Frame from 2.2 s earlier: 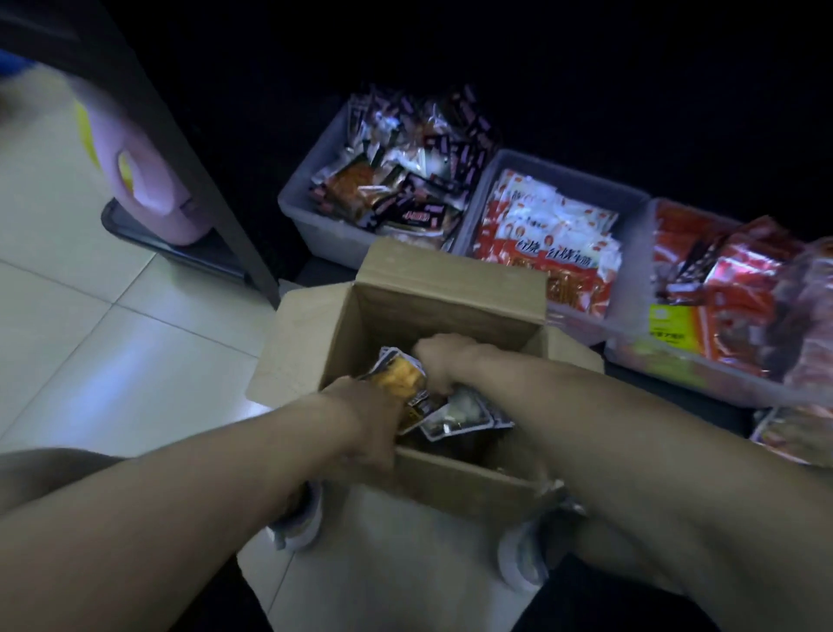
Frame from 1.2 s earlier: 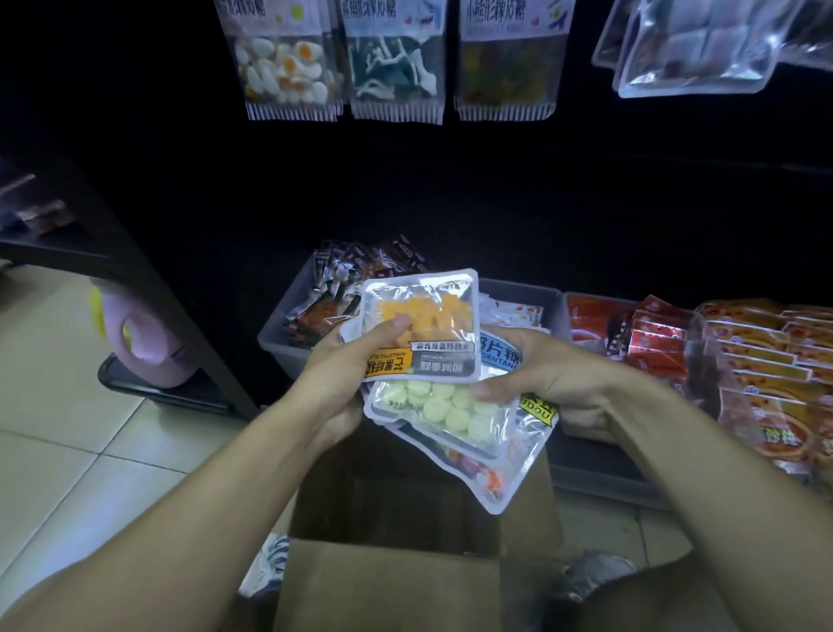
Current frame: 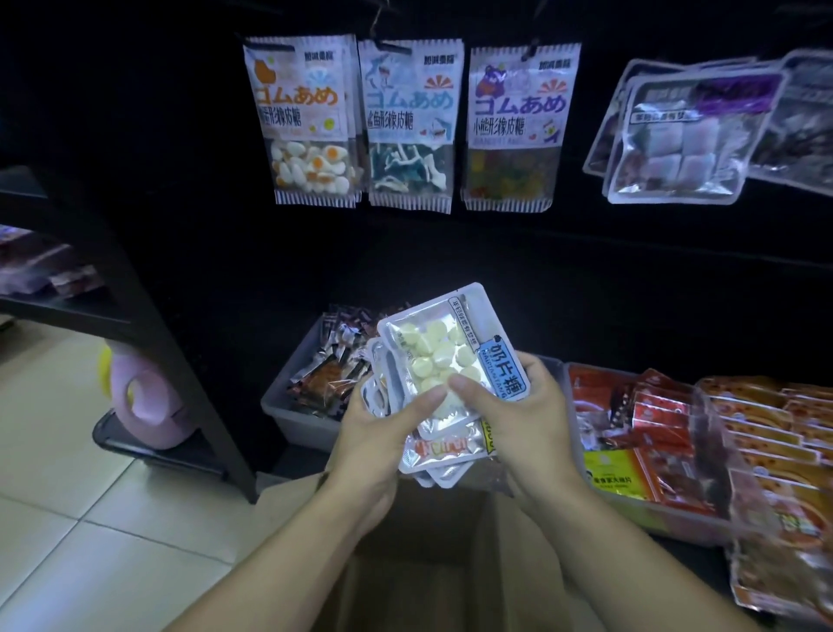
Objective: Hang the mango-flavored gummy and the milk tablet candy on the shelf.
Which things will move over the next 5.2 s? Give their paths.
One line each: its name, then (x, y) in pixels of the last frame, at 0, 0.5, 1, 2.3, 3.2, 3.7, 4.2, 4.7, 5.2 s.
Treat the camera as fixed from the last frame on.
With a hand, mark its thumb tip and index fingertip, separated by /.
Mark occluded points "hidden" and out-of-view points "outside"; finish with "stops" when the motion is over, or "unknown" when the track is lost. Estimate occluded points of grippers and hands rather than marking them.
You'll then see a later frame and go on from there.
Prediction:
jelly bean packet with yellow-green label: (440, 430) (436, 397) (528, 381) outside outside outside outside outside outside
milk tablet candy packet with blue label: (452, 354) (502, 346) (586, 340) outside hidden outside outside outside outside
left hand: (448, 399)/(421, 366) (440, 397)/(410, 375) (545, 380)/(512, 369) unknown
right hand: (448, 382)/(482, 359) (495, 365)/(531, 349) (604, 349)/(612, 332) outside unknown

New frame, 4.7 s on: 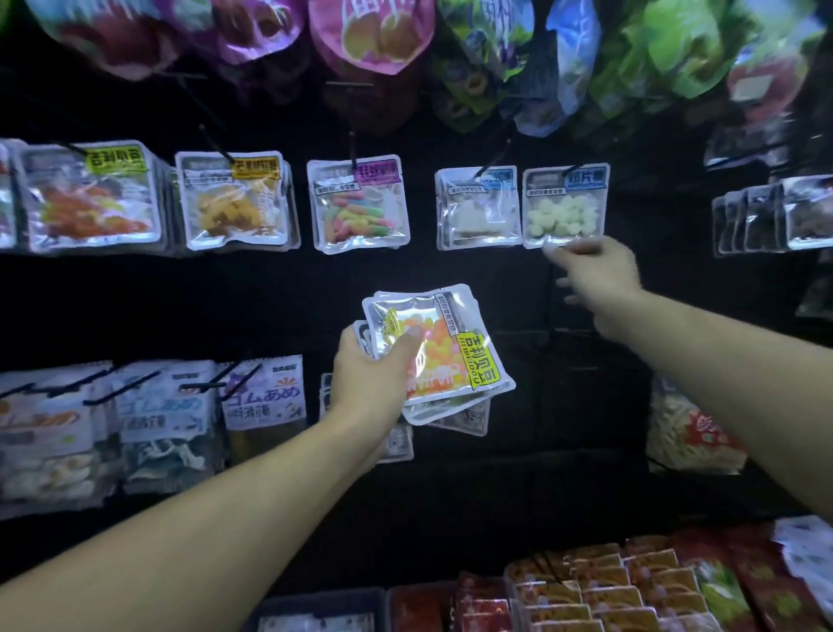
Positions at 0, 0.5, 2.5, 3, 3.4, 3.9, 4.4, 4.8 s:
mango gummy packet with orange label: hidden hidden outside outside (30, 377) (129, 363) (156, 449) (187, 384)
jelly bean packet with yellow-green label: (436, 344) (352, 362) (102, 192) stops
milk tablet candy packet with blue label: hidden hidden outside outside (19, 492) (75, 471) (19, 454) (36, 451)
left hand: (418, 319)/(398, 326) (321, 335)/(279, 351) outside outside (18, 397)/outside (45, 475)/(21, 399) (46, 456)/(4, 406) (30, 432)/outside
right hand: (543, 242)/(562, 248) (352, 381)/(368, 346) (112, 175)/(135, 147) (0, 291)/(59, 291) (33, 374)/(150, 296) (127, 369)/(228, 291) (139, 476)/(179, 417) (198, 384)/(207, 343)

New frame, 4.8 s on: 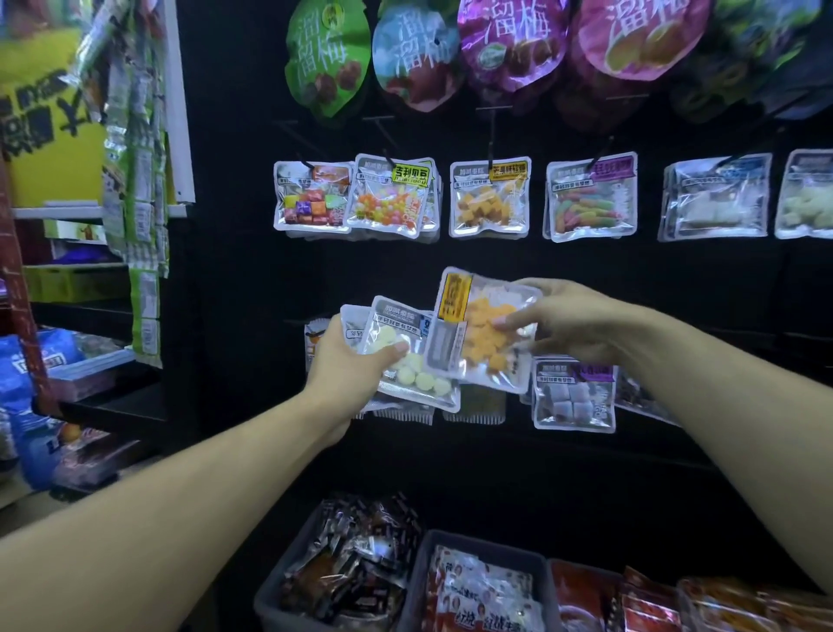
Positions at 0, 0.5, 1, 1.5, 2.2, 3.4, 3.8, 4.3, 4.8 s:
mango gummy packet with orange label: (484, 330) (487, 183) (492, 185) (490, 196) stops
milk tablet candy packet with blue label: (409, 357) (432, 312) (418, 321) (400, 330) (483, 304) outside outside outside outside
milk tablet candy packet with blue label: (355, 326) (372, 290) (361, 299) (346, 310) (409, 291) (794, 264) (769, 289) (763, 296) (761, 295)
left hand: (409, 344)/(388, 324) (418, 304)/(407, 288) (406, 314)/(396, 299) (391, 327)/(382, 311) (479, 300)/(452, 285) (785, 270)/(790, 243) (764, 294)/(767, 271) (758, 302)/(759, 280) (755, 300)/(756, 275)
right hand: (496, 330)/(492, 303) (504, 185)/(514, 182) (511, 183)/(532, 180) (504, 207)/(519, 219) (497, 316)/(519, 308) outside outside outside outside

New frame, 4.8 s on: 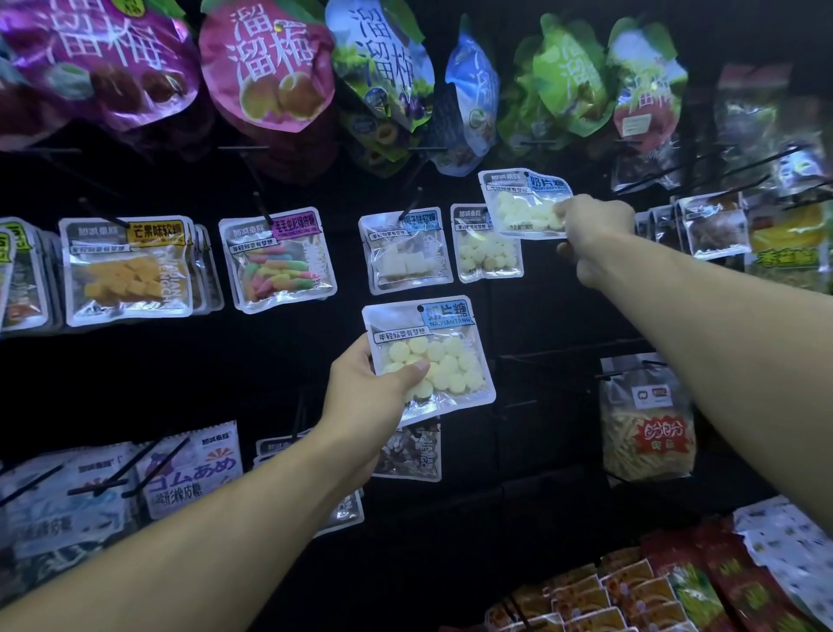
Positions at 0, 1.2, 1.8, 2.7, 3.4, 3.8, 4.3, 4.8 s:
milk tablet candy packet with blue label: (526, 203) (524, 216) (528, 220) (514, 224) (482, 242) (522, 230) stops
milk tablet candy packet with blue label: (428, 357) (415, 365) (425, 363) (448, 372) (417, 376) (456, 350) (523, 211) (527, 215)
left hand: (424, 363)/(420, 336) (410, 376)/(409, 346) (417, 376)/(421, 345) (440, 383)/(442, 352) (408, 387)/(401, 356) (451, 362)/(435, 338) (521, 262)/(497, 207) (527, 281)/(505, 212)
right hand: (565, 212)/(565, 211) (556, 217)/(559, 198) (562, 218)/(570, 194) (544, 217)/(556, 206) (509, 263)/(517, 250) (475, 336)/(477, 317) (534, 220)/(557, 183) (542, 218)/(561, 189)

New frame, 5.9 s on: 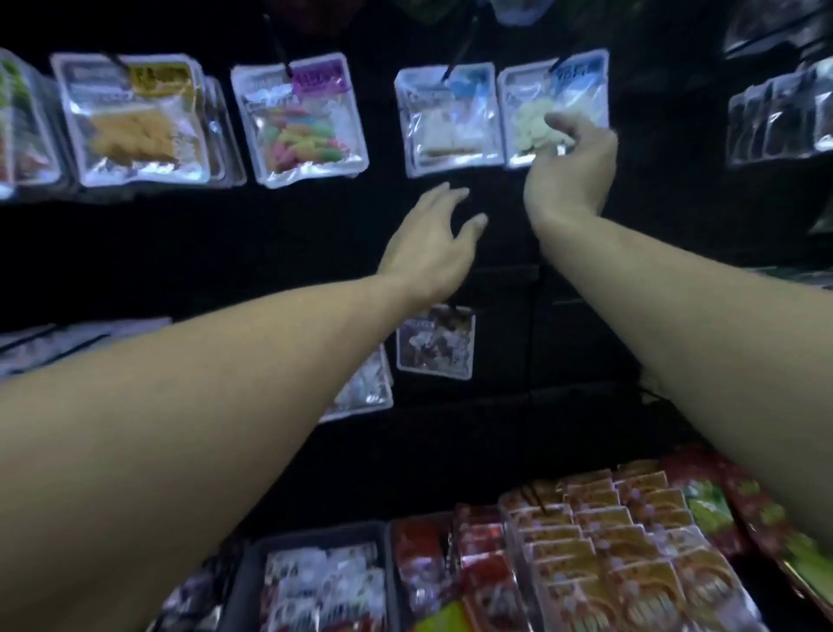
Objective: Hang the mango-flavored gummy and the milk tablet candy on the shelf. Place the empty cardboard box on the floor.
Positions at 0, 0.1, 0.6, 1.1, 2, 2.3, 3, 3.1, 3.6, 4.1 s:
milk tablet candy packet with blue label: (556, 107) (548, 125) hidden hidden hidden hidden hidden hidden hidden hidden
left hand: (478, 215)/(462, 185) (431, 258)/(423, 232) outside outside outside unknown
right hand: (554, 146)/(544, 114) (472, 179)/(460, 144) outside outside outside outside unknown

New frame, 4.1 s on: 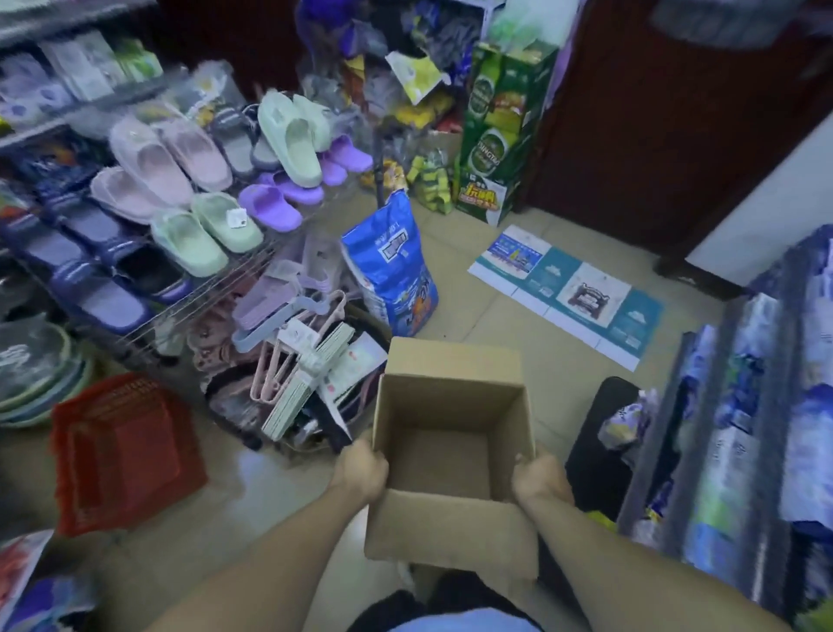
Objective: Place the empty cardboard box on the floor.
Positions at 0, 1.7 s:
open cardboard box: (452, 453) (459, 309)
left hand: (374, 457)/(381, 444) (447, 339)/(439, 345)
right hand: (523, 455)/(523, 450) (485, 281)/(481, 281)

